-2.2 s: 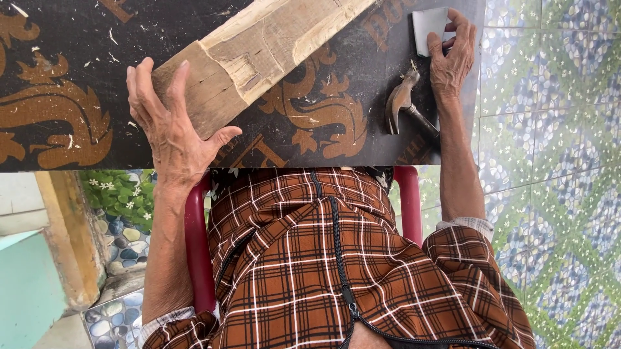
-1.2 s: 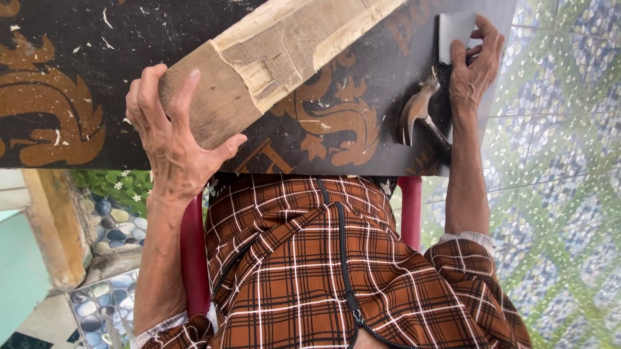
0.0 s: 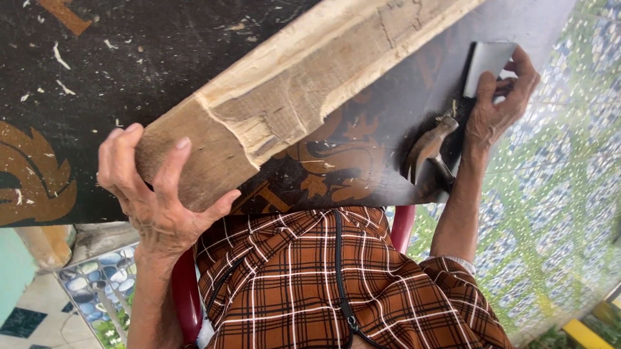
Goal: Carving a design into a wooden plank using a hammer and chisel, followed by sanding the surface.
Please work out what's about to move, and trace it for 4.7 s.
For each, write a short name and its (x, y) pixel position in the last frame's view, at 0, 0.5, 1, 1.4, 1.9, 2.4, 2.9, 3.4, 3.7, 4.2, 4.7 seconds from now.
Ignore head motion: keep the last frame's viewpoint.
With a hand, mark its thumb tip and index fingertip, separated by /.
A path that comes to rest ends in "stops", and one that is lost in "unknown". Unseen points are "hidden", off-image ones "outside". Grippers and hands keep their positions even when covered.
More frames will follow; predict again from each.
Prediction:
long carved wooden plank: (306, 82) (389, 53) (419, 46) (305, 103) (301, 105) (302, 105) (301, 107) (301, 105) (292, 98) (366, 106) (452, 70)
folded grey sandpaper: (488, 66) (489, 67) (463, 46) (459, 64) (476, 68) (479, 67) (481, 70) stops
left hand: (236, 194)/(180, 143) (288, 175)/(257, 92) (265, 200)/(231, 123) (240, 219)/(183, 148) (249, 218)/(192, 152) (251, 217)/(196, 149) (253, 214)/(202, 152) (251, 211)/(201, 150) (246, 212)/(191, 134) (285, 83)/(249, 22) (389, 127)/(396, 14)
right hand: (492, 71)/(516, 52) (493, 79)/(530, 63) (477, 50)/(505, 35) (482, 66)/(488, 69) (493, 70)/(509, 62) (492, 68)/(511, 59) (492, 72)/(510, 63) (493, 71)/(509, 63) (496, 122)/(507, 115) (443, 176)/(456, 166) (436, 174)/(453, 165)

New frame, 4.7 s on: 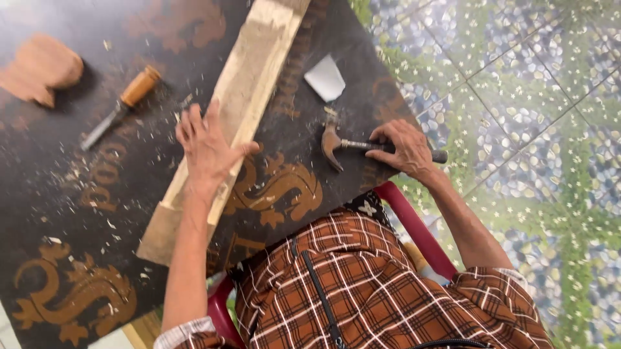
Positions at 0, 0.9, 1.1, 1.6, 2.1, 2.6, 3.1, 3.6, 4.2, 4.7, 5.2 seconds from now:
long carved wooden plank: (238, 102) (242, 102) (240, 114) (187, 184) stops
claw hammer with black grip: (364, 145) (365, 146) (363, 147) (362, 146) (359, 142) (355, 141) (356, 141) (357, 141) (339, 144) (255, 132) (192, 181)
chisel with orange wooden handle: (124, 105) (124, 105) (124, 105) (139, 91) (111, 141) (49, 250) (57, 251) (57, 256) (66, 276) (114, 263) (127, 262)
left hand: (264, 149)/(217, 105) (247, 152)/(213, 123) (245, 171)/(209, 145) (149, 97)/(132, 78) unknown
right hand: (369, 153)/(376, 138) (369, 155)/(376, 138) (368, 155)/(375, 138) (368, 151)/(375, 138) (366, 149)/(375, 134) (363, 147)/(372, 134) (363, 147)/(372, 133) (366, 147)/(372, 139) (352, 156)/(356, 151) (250, 162)/(247, 159) (217, 175)/(190, 164)

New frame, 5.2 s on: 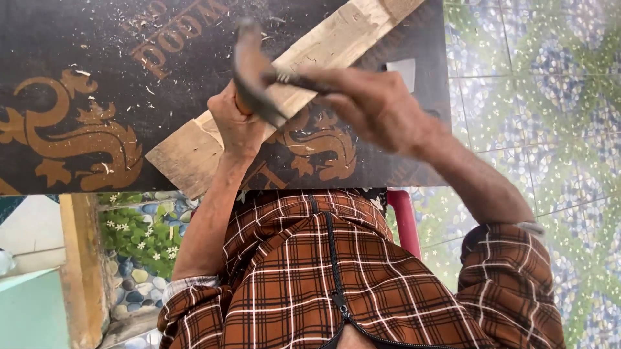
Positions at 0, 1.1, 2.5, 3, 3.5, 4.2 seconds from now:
long carved wooden plank: (306, 66) (270, 97) (287, 95) (284, 96) (305, 74) (305, 74)
claw hammer with black grip: (296, 80) (375, 144) (375, 144) (375, 144) (366, 137) (364, 136)
chisel with orange wooden handle: (243, 105) (190, 208) (203, 209) (203, 209) (101, 161) (183, 77)
folded grey sandpaper: (403, 73) (394, 83) (277, 139) (267, 144) stops
left hand: (268, 91)/(266, 89) (216, 202)/(178, 165) (208, 196)/(192, 176) (207, 196)/(191, 174) (150, 144)/(151, 134) (206, 66)/(206, 68)
right hand: (333, 83)/(304, 63) (398, 82)/(420, 66) (308, 157)/(300, 143) (293, 161)/(274, 149) (368, 139)/(371, 125) (368, 138)/(368, 123)

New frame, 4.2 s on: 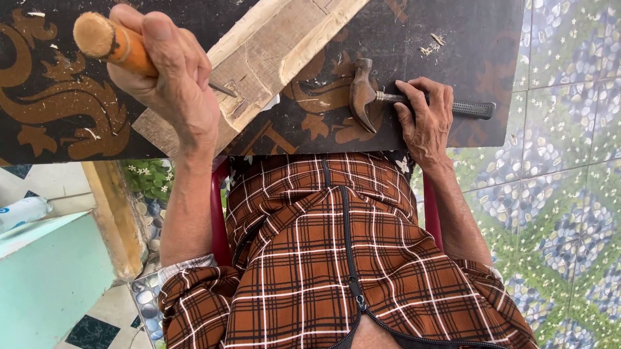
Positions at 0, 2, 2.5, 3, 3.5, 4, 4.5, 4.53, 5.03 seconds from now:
claw hammer with black grip: (393, 98) outside outside outside (334, 20) (398, 98) (382, 106) stops
chisel with orange wooden handle: (131, 54) (228, 47) (228, 46) (214, 48) (193, 40) (126, 55) (72, 69) (75, 67) (109, 65)
left hand: (161, 35)/(165, 35) (258, 31)/(247, 48) (254, 27)/(244, 49) (250, 23)/(239, 49) (224, 16)/(223, 29) (159, 34)/(159, 34) (115, 41)/(116, 49) (121, 38)/(120, 49) (149, 48)/(150, 69)
right hand: (398, 105)/(400, 82) outside (494, 22)/outside (342, 4)/outside (356, 48)/(344, 8) (400, 110)/(399, 91) (384, 116)/(384, 101) stops

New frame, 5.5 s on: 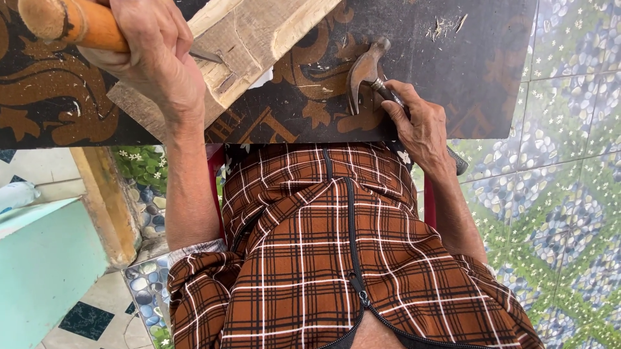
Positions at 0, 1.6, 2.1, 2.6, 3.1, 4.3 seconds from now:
claw hammer with black grip: (384, 91) outside (387, 72) (395, 86) (397, 82) (394, 87)
chisel with orange wooden handle: (97, 29) hidden (155, 3) (45, 21) hidden (129, 6)
left hand: (143, 4)/(151, 43) outside outside outside/(99, 9) outside/(192, 3) outside
right hand: (386, 102)/(387, 84) outside (399, 86)/(398, 72) (395, 98)/(400, 86) (396, 89)/(404, 77) (393, 94)/(403, 83)

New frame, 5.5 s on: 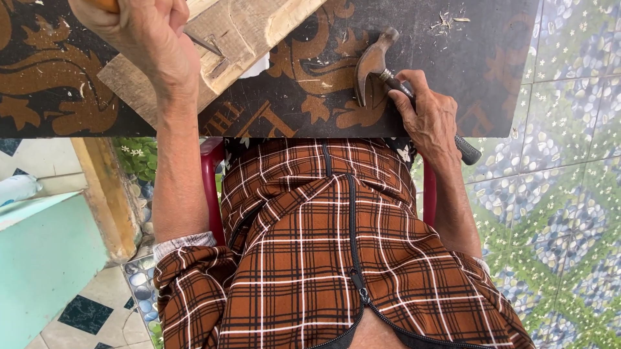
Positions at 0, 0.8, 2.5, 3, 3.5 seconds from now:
claw hammer with black grip: (392, 82) outside (384, 65) (382, 67) (381, 70)
chisel with orange wooden handle: (112, 6) outside hidden hidden (190, 22)
left hand: outside/(125, 10) outside outside unknown

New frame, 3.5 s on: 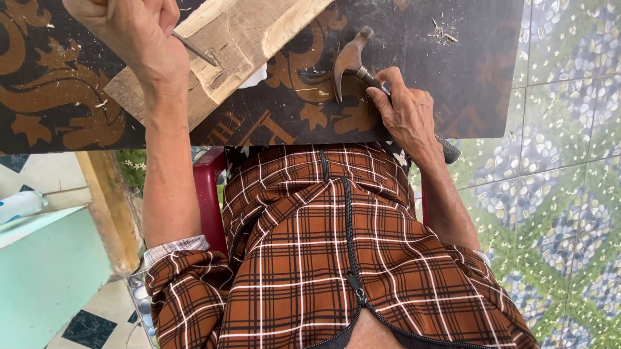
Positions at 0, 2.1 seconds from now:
chisel with orange wooden handle: (189, 47) outside
left hand: outside/(131, 13) outside
right hand: (372, 90)/(382, 83) outside

